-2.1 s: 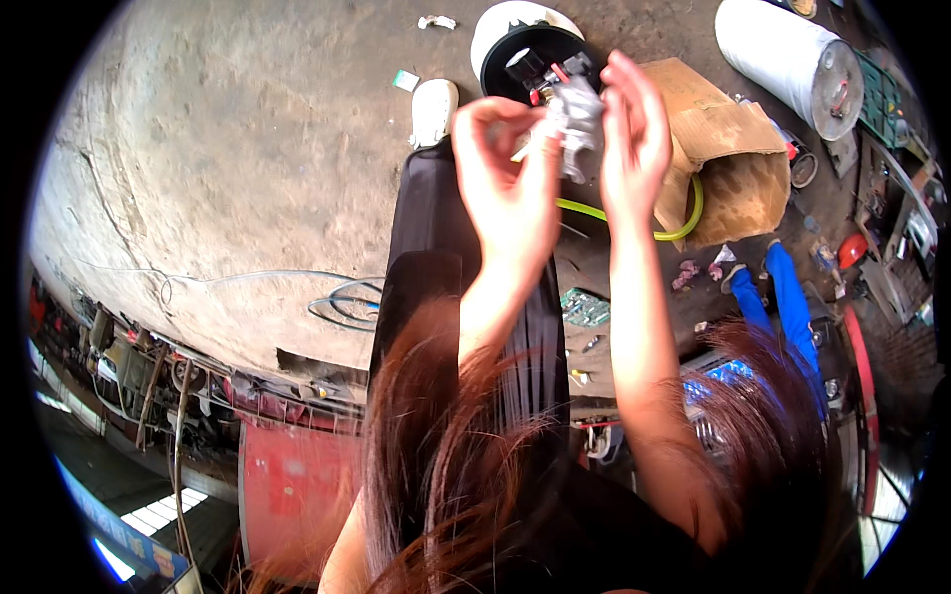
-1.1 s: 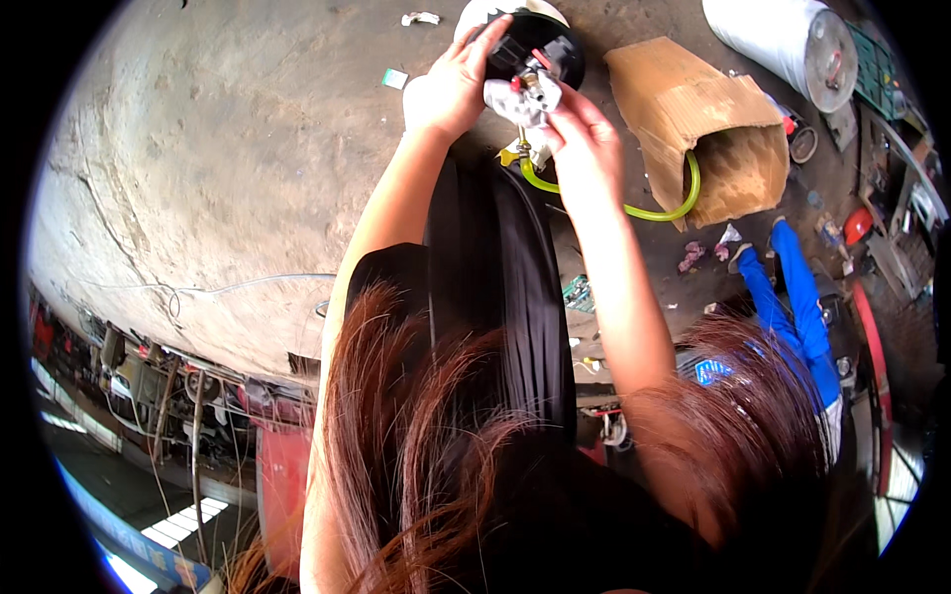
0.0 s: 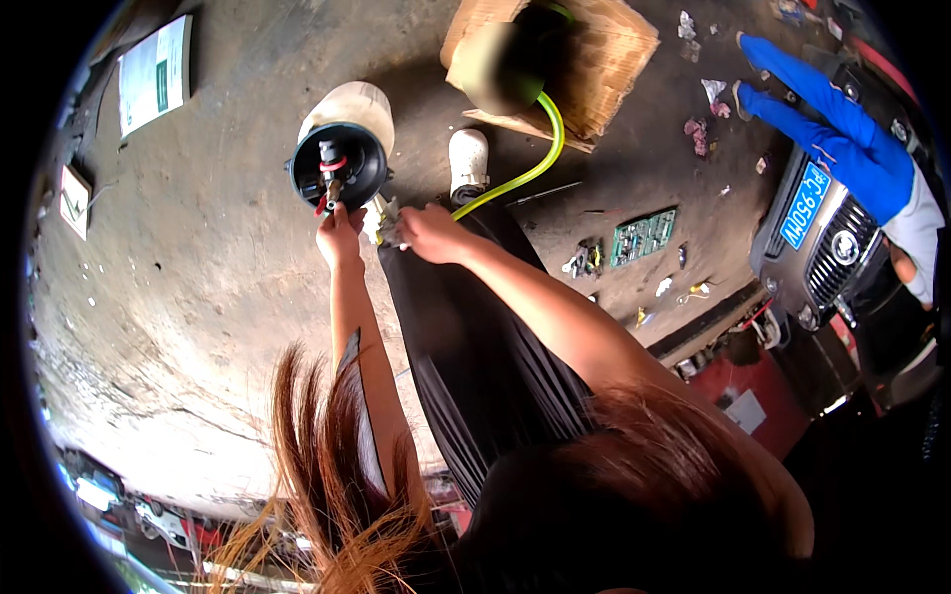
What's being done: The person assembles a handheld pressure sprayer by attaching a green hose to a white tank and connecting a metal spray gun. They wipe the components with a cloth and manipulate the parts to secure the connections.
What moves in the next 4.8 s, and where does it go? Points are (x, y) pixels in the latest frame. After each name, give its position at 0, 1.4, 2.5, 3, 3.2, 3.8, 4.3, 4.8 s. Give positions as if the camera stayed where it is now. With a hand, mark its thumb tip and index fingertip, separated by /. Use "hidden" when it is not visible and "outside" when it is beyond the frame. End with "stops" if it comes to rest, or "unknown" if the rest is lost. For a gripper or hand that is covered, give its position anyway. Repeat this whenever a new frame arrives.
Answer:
grey-white wiping cloth: (386, 223) (526, 11) (790, 245) (821, 353) (825, 360) (776, 365) (701, 181) (838, 388)
green hose with metal spray nozzle: (538, 168) (548, 148) (645, 98) (697, 160) (716, 189) (743, 221) (724, 259) (799, 409)
left hand: (338, 203)/(351, 205) (544, 170)/(535, 145) (537, 160)/(529, 149) (644, 130)/(635, 142) (636, 156)/(623, 152) (779, 254)/(763, 266) (707, 385)/(698, 373) (662, 404)/(690, 384)
right hand: (398, 227)/(409, 226) (538, 6)/(532, 2) (793, 238)/(788, 223) (829, 351)/(805, 346) (834, 356)/(813, 347) (775, 367)/(759, 371) (699, 167)/(657, 174) (835, 394)/(828, 367)

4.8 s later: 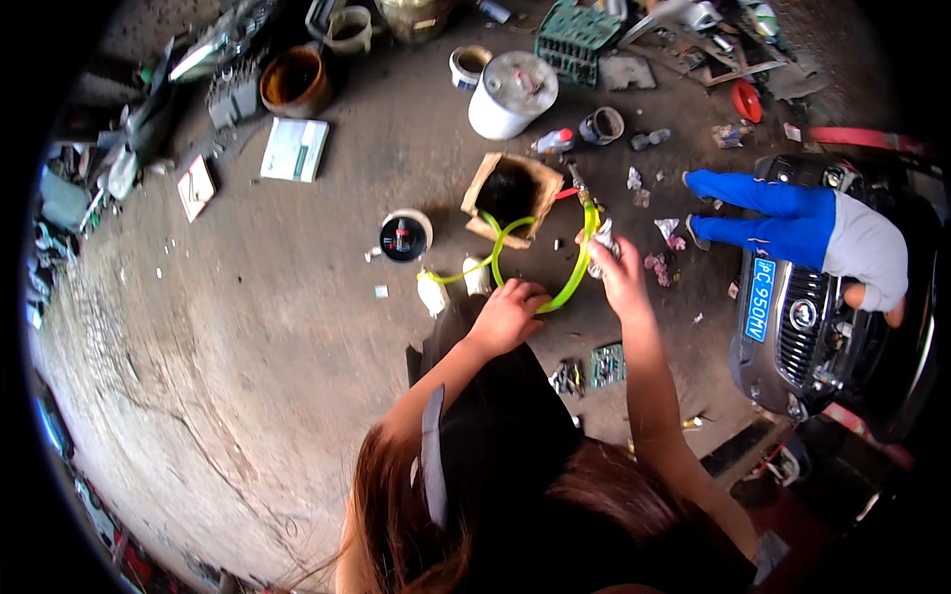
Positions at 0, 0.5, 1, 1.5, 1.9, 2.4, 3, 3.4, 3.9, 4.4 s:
grey-white wiping cloth: (602, 249) (572, 313) (715, 281) (690, 188) (690, 252) (647, 326) (663, 358) (690, 266) (721, 251) (746, 262)
green hose with metal spray nozzle: (580, 264) (555, 279) (633, 360) (630, 366) (626, 357) (643, 366) (662, 385) (665, 353) (653, 351) (681, 355)
left hand: (538, 321)/(545, 299) (573, 251)/(572, 227) (655, 344)/(636, 292) (649, 345)/(631, 301) (653, 326)/(633, 282) (664, 338)/(651, 318) (672, 352)/(656, 309) (686, 324)/(664, 285) (676, 314)/(665, 287) (702, 312)/(690, 288)
right hand: (591, 245)/(581, 238) (566, 316)/(574, 292) (734, 255)/(727, 237) (721, 175)/(701, 158) (726, 240)/(726, 209) (697, 270)/(647, 289) (706, 319)/(672, 326) (740, 245)/(710, 233) (741, 245)/(716, 228) (743, 268)/(712, 276)

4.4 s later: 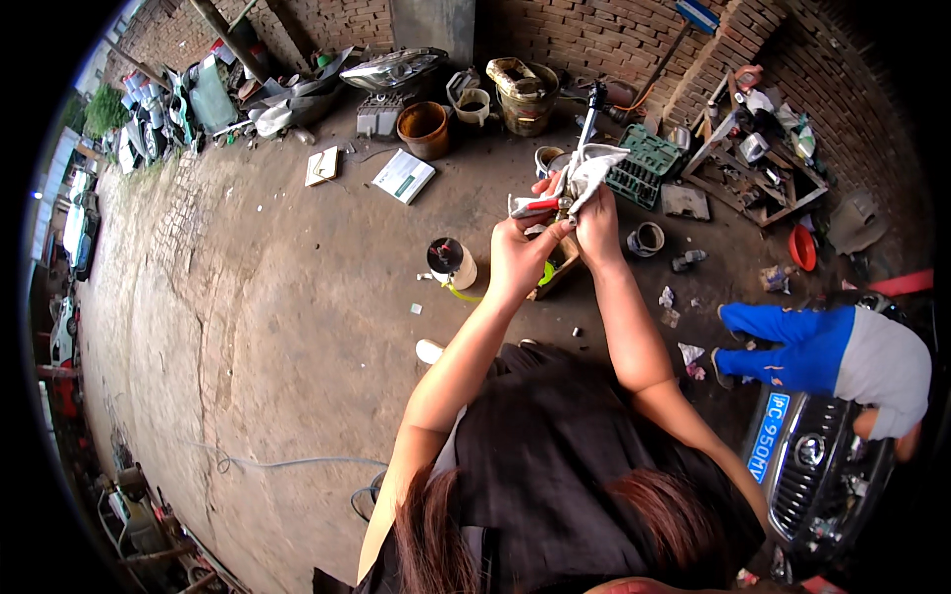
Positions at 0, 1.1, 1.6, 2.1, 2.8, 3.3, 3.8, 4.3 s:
grey-white wiping cloth: (582, 175) (513, 235) (576, 181) (590, 157) (615, 148) (619, 158) (591, 147) (584, 162)
green hose with metal spray nozzle: (550, 264) (544, 265) (540, 247) (530, 250) (566, 242) (562, 266) (552, 257) (553, 256)
left hand: (564, 226)/(559, 212) (545, 235)/(539, 226) (540, 206)/(545, 194) (536, 222)/(536, 205) (560, 249)/(557, 230) (559, 255)/(565, 241) (559, 242)/(552, 221) (562, 232)/(561, 220)
right hand: (576, 176)/(554, 182) (537, 210)/(540, 195) (587, 185)/(591, 174) (633, 151)/(624, 141) (665, 128)/(627, 125) (651, 135)/(604, 136) (651, 134)/(620, 133) (633, 141)/(589, 123)

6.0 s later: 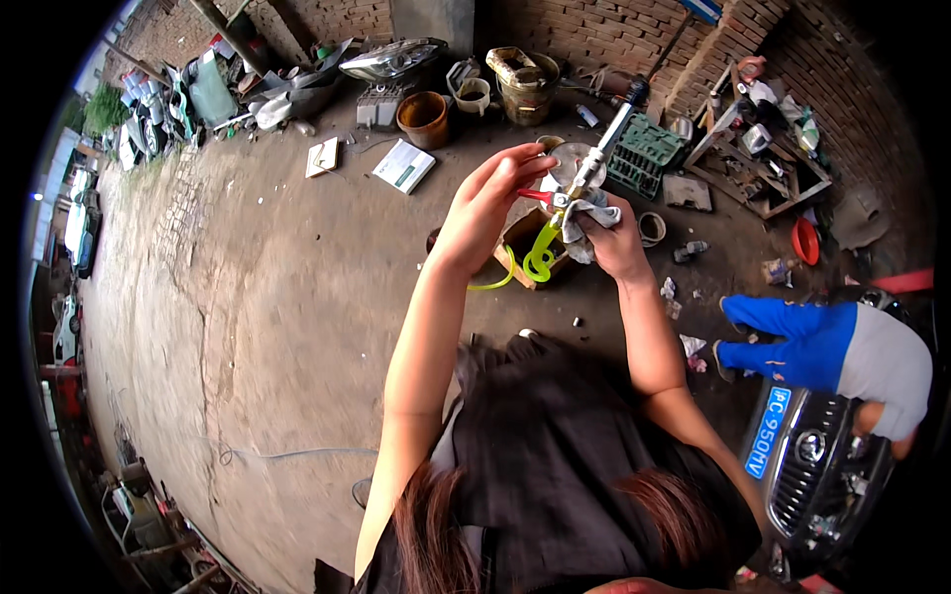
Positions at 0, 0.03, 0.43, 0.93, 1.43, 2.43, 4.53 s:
grey-white wiping cloth: (588, 220) (586, 220) (569, 222) (581, 201) (599, 211) (605, 199) (501, 176)
green hose with metal spray nozzle: (545, 238) (546, 239) (538, 244) (545, 241) (541, 221) (553, 230) (315, 182)
left hand: (520, 161)/(540, 148) (518, 153)/(545, 147) (522, 156)/(547, 139) (541, 161)/(564, 147) (531, 142)/(536, 123) (515, 144)/(527, 133) unknown
right hand: (570, 215)/(560, 197) (570, 216)/(559, 200) (577, 196)/(562, 187) (558, 197)/(547, 192) (586, 198)/(583, 189) (590, 194)/(594, 189) (532, 155)/(491, 148)

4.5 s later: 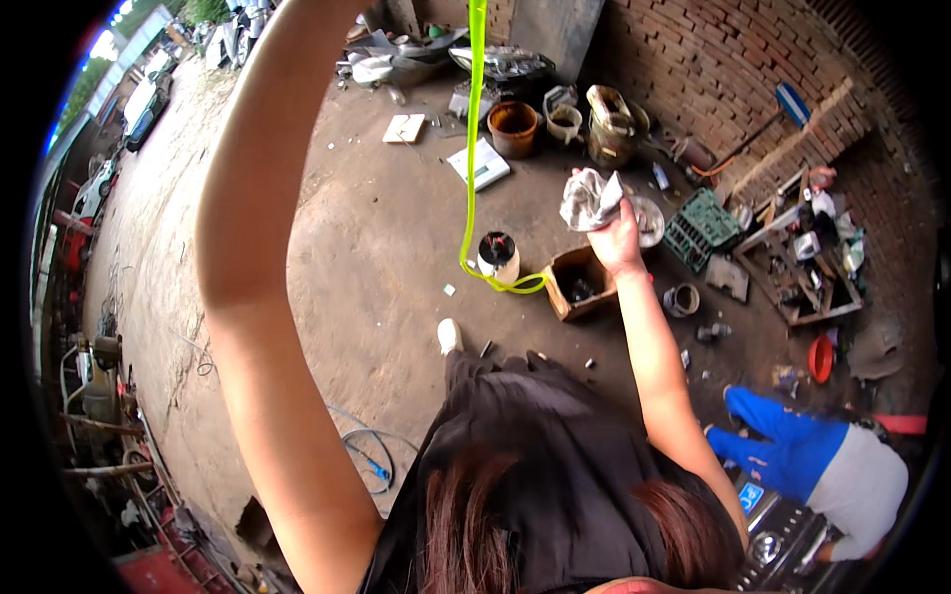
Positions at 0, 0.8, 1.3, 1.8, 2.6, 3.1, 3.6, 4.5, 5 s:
grey-white wiping cloth: (590, 199) (449, 42) (536, 185) (563, 139) (397, 193) (398, 199) (429, 207) (484, 223) (454, 220)
green hose with metal spray nozzle: (473, 134) (466, 182) (480, 127) (435, 149) (373, 214) (330, 243) (391, 191) (410, 259) (424, 240)
right hand: (623, 191)/(589, 172) (429, 2)/(439, 15) (533, 182)/(548, 166) (558, 133)/(570, 131) (387, 186)/(397, 206) (385, 198)/(392, 209) (415, 188)/(409, 204) (476, 215)/(475, 229) (452, 208)/(442, 224)

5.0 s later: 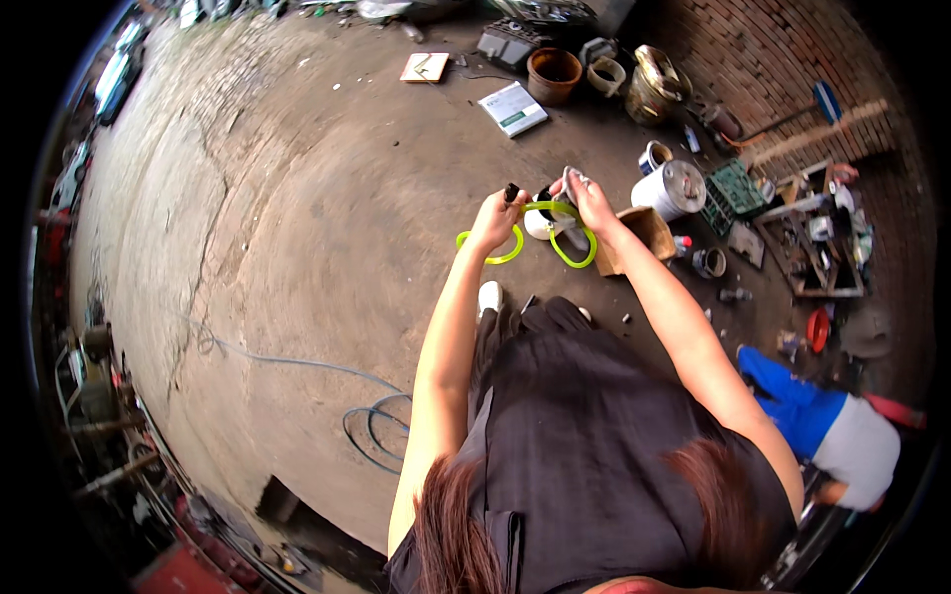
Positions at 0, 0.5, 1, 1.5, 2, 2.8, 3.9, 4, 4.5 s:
grey-white wiping cloth: (572, 187) (593, 243) (601, 240) (620, 212) (574, 213) (583, 263) (579, 248) (580, 252) (576, 261)
green hose with metal spray nozzle: (535, 206) (551, 203) (599, 195) (615, 188) (587, 175) (606, 214) (550, 242) (551, 239) (541, 240)
left hand: (522, 192)/(528, 205) (528, 186)/(531, 200) (576, 183)/(575, 195) (604, 198)/(599, 195) (567, 177)/(561, 175) (589, 203)/(586, 207) (555, 238)/(563, 226) (552, 234)/(559, 222) (530, 222)/(535, 211)
right hand: (572, 174)/(555, 189) (625, 236)/(600, 222) (625, 244)/(609, 228) (643, 226)/(630, 204) (595, 243)/(586, 230) (605, 267)/(602, 257) (587, 252)/(584, 242) (588, 252)/(585, 243) (596, 267)/(589, 259)

